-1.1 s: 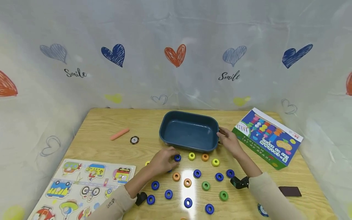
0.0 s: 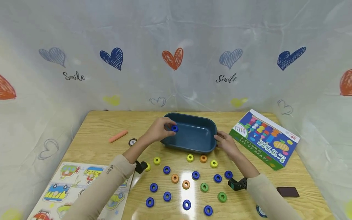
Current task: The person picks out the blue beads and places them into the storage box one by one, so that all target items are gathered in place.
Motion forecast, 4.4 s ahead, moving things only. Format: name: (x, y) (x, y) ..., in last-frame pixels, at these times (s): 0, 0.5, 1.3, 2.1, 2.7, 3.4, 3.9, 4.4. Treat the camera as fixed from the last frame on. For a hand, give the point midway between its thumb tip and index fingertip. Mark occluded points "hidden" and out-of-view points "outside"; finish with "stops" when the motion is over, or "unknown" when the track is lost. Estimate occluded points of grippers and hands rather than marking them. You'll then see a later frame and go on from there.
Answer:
blue ring bead: (153, 188) (153, 188) (153, 188) (155, 188) (165, 145) (185, 130) (185, 135) (184, 135)
left hand: (175, 131) (174, 120) (158, 151) (156, 190) (165, 147) (185, 132) (182, 133) (164, 149)

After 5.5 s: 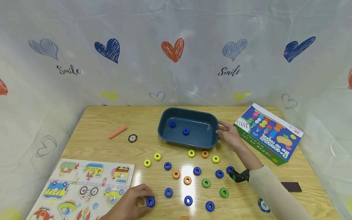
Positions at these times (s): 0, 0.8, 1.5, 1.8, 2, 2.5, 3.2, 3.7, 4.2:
blue ring bead: (150, 202) (175, 128) (177, 129) stops
blue ring bead: (168, 166) (168, 166) (168, 166) (168, 166) (168, 166) (168, 167) (168, 172) (175, 144) (175, 126)
left hand: (153, 204) (175, 130) (176, 125) (171, 134) (168, 145) (168, 169) (169, 173) (175, 146) (176, 127)

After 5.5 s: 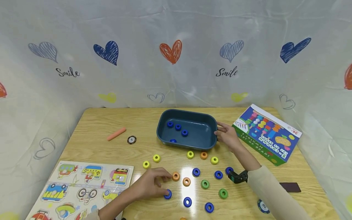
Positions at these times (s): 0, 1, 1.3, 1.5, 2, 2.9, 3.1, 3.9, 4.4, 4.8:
blue ring bead: (168, 194) (167, 184) (172, 163) (174, 146) (176, 125) (176, 136) stops
blue ring bead: (188, 202) (188, 202) (188, 202) (188, 202) (188, 202) (188, 202) (188, 202) (191, 212) (192, 200) (180, 148)
left hand: (170, 186) (169, 187) (173, 165) (175, 149) (176, 127) (174, 143) (179, 166) (192, 215) (191, 203) (180, 151)

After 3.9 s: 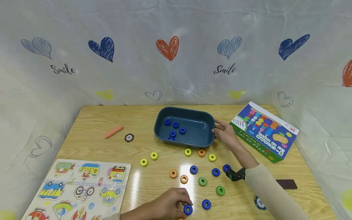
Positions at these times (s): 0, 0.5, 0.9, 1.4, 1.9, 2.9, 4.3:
blue ring bead: (188, 210) (189, 198) (177, 146) (172, 118) (165, 125) stops
blue ring bead: (227, 168) (227, 168) (227, 168) (227, 168) (227, 168) (227, 168) (217, 148)
left hand: (189, 212) (188, 200) (177, 149) (172, 120) (169, 117) (158, 120) (158, 121)
right hand: (212, 124) (212, 125) (213, 125) (213, 125) (212, 125) (219, 139) (215, 149)

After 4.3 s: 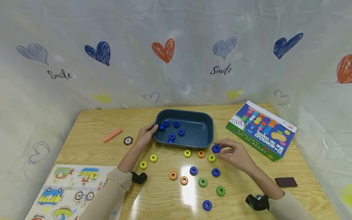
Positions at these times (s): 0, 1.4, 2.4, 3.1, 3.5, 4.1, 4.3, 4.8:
blue ring bead: (216, 149) (184, 125) stops
blue ring bead: (216, 172) (216, 172) (216, 173) (216, 174) (208, 158) (177, 126) (175, 129) (170, 128)
right hand: (214, 149) (194, 120) (214, 169) (213, 175) (205, 159) (174, 127) (174, 125) (182, 127)

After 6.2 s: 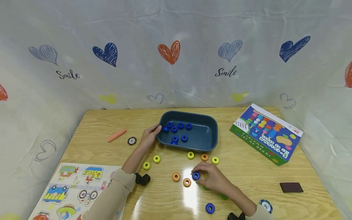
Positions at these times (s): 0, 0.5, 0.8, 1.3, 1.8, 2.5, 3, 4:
blue ring bead: (196, 176) (194, 169) (189, 153) (183, 124) (183, 129) (180, 133) stops
right hand: (192, 179) (191, 171) (186, 155) (180, 125) (183, 122) (197, 141) (205, 185) (207, 204)

